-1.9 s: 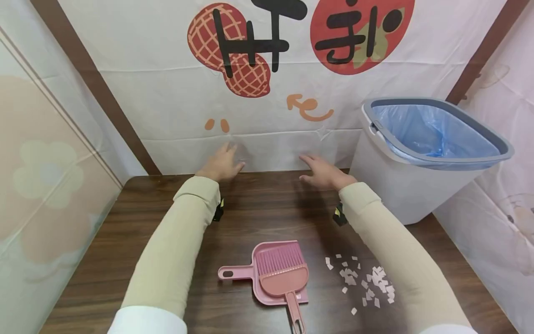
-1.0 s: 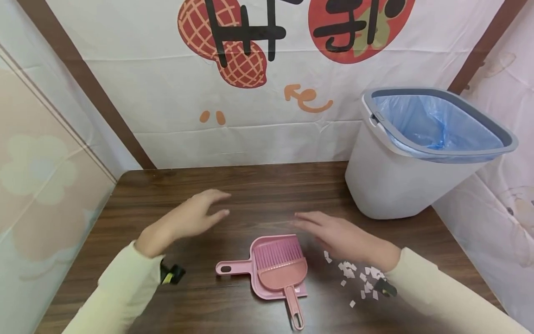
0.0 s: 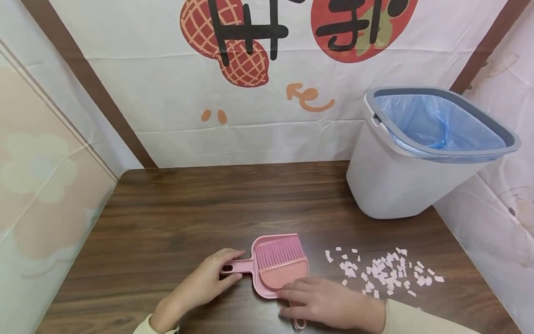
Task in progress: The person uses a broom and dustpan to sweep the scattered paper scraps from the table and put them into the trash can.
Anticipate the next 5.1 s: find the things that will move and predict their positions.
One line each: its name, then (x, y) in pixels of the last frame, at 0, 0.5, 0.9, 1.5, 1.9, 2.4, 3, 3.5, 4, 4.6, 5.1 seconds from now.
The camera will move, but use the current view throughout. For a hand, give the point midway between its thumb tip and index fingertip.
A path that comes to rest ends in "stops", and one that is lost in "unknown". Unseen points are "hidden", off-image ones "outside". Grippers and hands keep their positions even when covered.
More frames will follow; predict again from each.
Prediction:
pink hand brush: (283, 269) (283, 269) (283, 269) (283, 267) (284, 258) (297, 240) (332, 236) (357, 277) (359, 293) (349, 272) (346, 248)
right hand: (278, 312) (281, 311) (279, 313) (278, 303) (282, 278) (304, 235) (339, 220) (351, 250) (345, 266) (339, 247) (341, 231)

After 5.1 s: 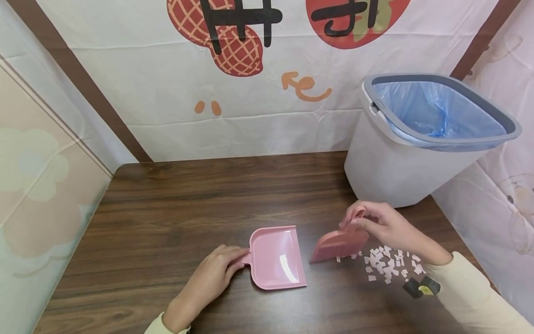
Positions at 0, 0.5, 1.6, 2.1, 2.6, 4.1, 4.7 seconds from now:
pink hand brush: (343, 240) (333, 221) (370, 236) (361, 241) (347, 235) (346, 255) (342, 248)
small pile of paper scraps: (337, 253) (337, 253) (337, 253) (337, 253) (337, 253) (325, 251) hidden
right hand: (337, 223) (334, 218) (365, 221) (352, 229) (346, 214) (344, 240) (338, 234)

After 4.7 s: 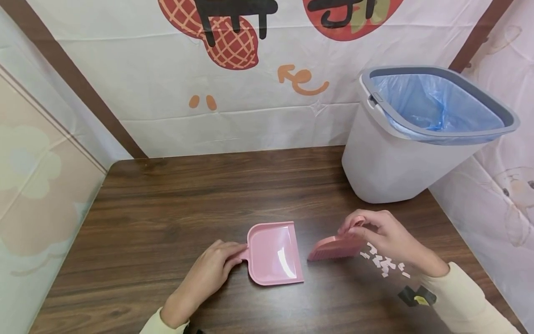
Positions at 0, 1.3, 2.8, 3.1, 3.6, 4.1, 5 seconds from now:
pink hand brush: (339, 244) (349, 238) (335, 221) (328, 227) (346, 232) (336, 235) (305, 243)
small pile of paper scraps: hidden (323, 248) (323, 248) (323, 248) (323, 248) (323, 248) (295, 251)
right hand: (335, 230) (345, 221) (330, 214) (322, 223) (336, 217) (319, 222) (292, 224)

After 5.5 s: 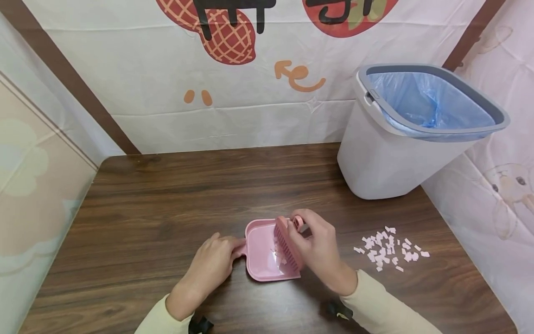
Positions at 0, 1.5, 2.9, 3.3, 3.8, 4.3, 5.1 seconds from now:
pink hand brush: (288, 241) (314, 247) (324, 236) (337, 240) (358, 238) (379, 237) (382, 237)
right hand: (280, 221) (294, 226) (322, 211) (341, 215) (364, 212) (387, 213) (390, 213)

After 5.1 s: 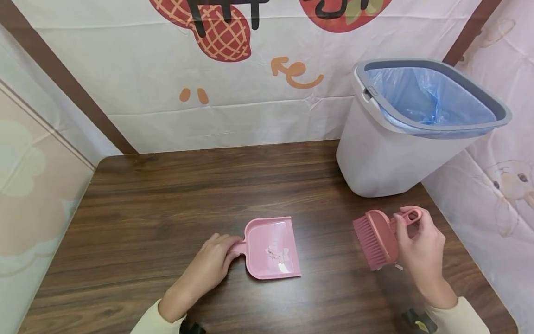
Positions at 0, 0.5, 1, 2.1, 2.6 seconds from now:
pink dustpan: (269, 248) (271, 235) (271, 210) (295, 103) (337, 57)
small pile of paper scraps: (276, 253) (279, 240) (279, 218) (307, 112) (348, 67)
left hand: (230, 246) (233, 233) (228, 206) (246, 97) (281, 54)

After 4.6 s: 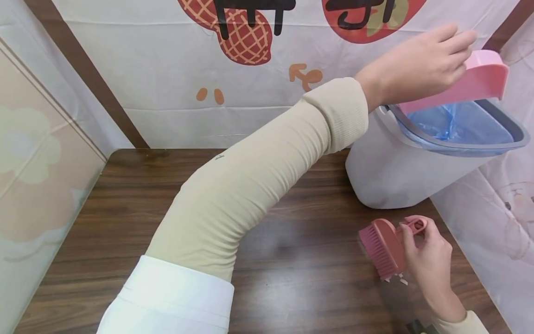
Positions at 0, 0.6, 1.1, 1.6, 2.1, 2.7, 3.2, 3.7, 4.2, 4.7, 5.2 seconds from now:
pink dustpan: (457, 82) (459, 77) (466, 66) (467, 69) (446, 70) (394, 75) (355, 109) (324, 139) (291, 192) (269, 226) (263, 251)
left hand: (444, 53) (441, 45) (432, 34) (420, 53) (395, 58) (343, 71) (307, 103) (279, 135) (248, 187) (226, 223) (224, 248)

